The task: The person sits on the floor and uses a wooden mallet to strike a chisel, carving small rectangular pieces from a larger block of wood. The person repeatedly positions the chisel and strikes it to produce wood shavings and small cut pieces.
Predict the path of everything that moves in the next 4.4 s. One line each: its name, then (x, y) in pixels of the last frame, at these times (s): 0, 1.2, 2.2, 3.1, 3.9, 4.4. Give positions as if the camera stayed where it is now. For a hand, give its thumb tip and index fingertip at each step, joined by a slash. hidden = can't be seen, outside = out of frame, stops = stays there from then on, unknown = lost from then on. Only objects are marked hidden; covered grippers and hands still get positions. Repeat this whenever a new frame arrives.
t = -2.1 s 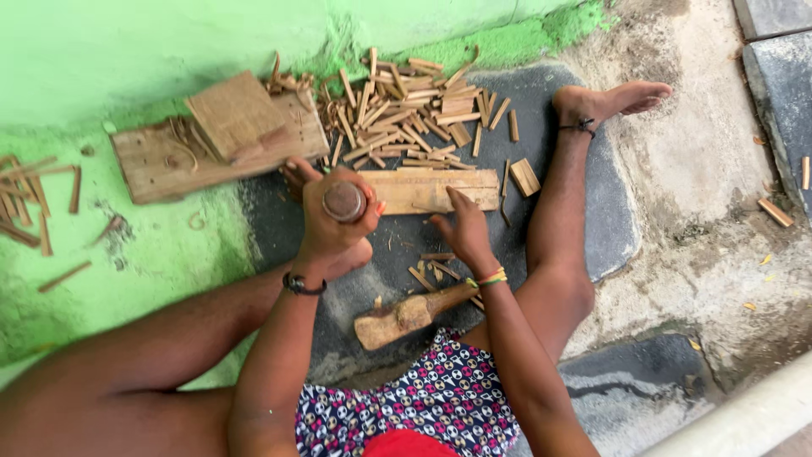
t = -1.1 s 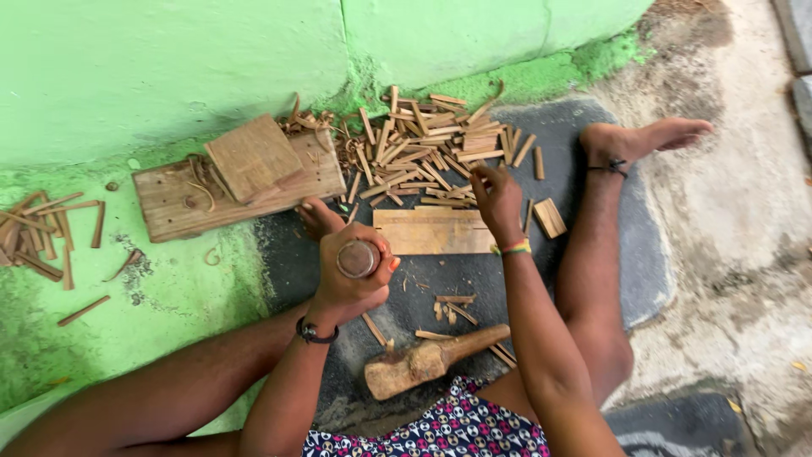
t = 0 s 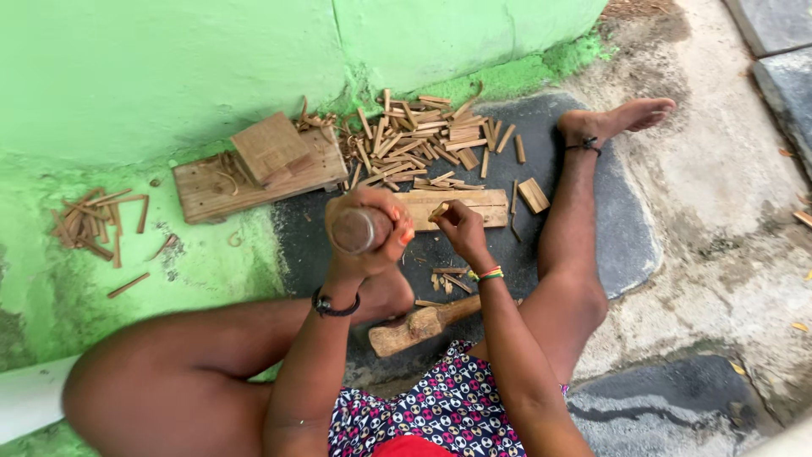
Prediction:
wooden-handled chisel: (360, 231) (396, 212) (443, 183) (446, 175) (443, 163) hidden
small wooden stick: (439, 212) (419, 214) hidden hidden hidden hidden
left hand: (409, 226)/(395, 214) (430, 215)/(419, 205) (469, 191)/(458, 179) (464, 188)/(454, 175) (462, 179)/(455, 170) (474, 201)/(475, 168)
right hand: (435, 218)/(439, 215) (422, 222)/(421, 211) (449, 229)/(456, 228) (465, 236)/(468, 232) (579, 68)/(552, 73) (353, 132)/(399, 149)

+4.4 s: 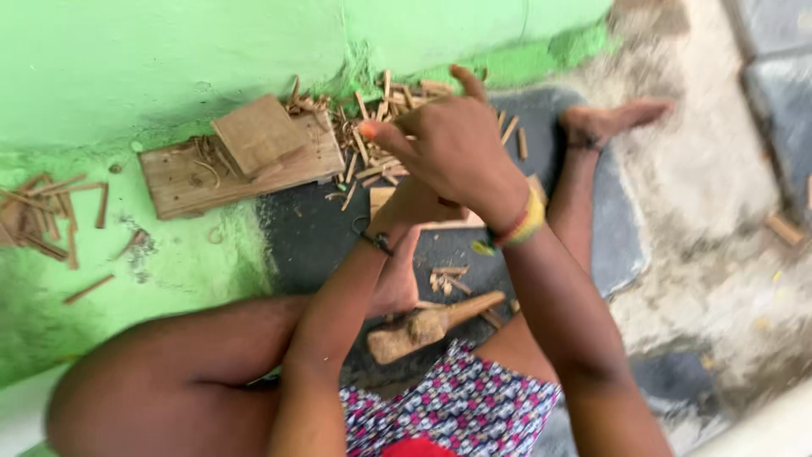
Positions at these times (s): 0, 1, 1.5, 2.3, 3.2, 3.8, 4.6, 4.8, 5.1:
wooden-handled chisel: hidden hidden hidden (345, 192) (334, 188) (349, 205) (389, 214) (386, 204) (394, 192)
small wooden stick: hidden hidden hidden hidden hidden (508, 127) (422, 193) (417, 195) (443, 201)
left hand: (483, 197)/(486, 162) (465, 216)/(464, 197) (461, 219)/(456, 197) (365, 193)/(356, 183) (359, 192)/(346, 179) (384, 207)/(371, 193) (431, 219)/(419, 209) (425, 213)/(415, 202) (432, 200)/(422, 191)
right hand: (367, 124)/(413, 142) (422, 139)/(447, 176) (436, 157)/(421, 167) (422, 234)/(433, 234) (470, 135)/(465, 126) (495, 136)/(499, 119) (427, 200)/(426, 189) (419, 199)/(419, 189) (440, 208)/(442, 190)

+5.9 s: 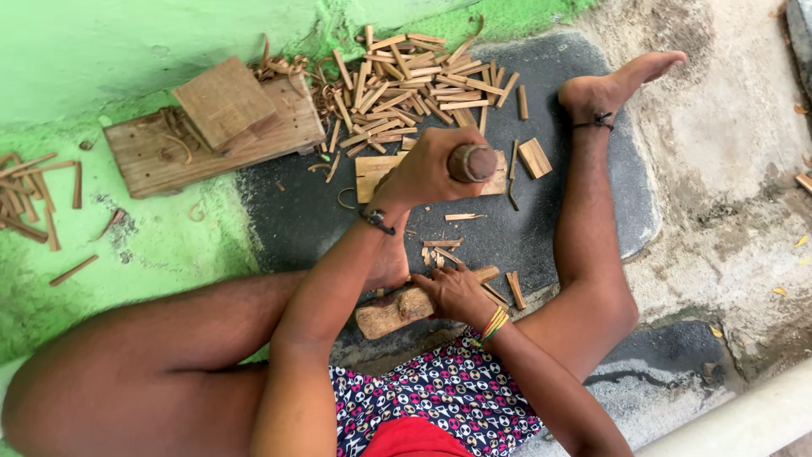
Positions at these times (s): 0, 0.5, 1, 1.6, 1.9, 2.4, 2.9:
wooden-handled chisel: (469, 164) (452, 101) (472, 130) (475, 139) (489, 147) (455, 144) (457, 143)
wooden mallet: (412, 305) (454, 339) (636, 342) (763, 264) (586, 189) (794, 226) (590, 260)
left hand: (487, 178)/(481, 157) (488, 105)/(475, 98) (491, 155)/(490, 124) (488, 169)/(489, 140) (493, 177)/(495, 153) (473, 170)/(472, 145) (475, 163)/(468, 144)
right hand: (427, 322)/(413, 276) (475, 366)/(469, 289) (532, 341)/(546, 307) (712, 237)/(804, 235) (587, 225)/(629, 185) (702, 227)/outside (565, 282)/(587, 258)

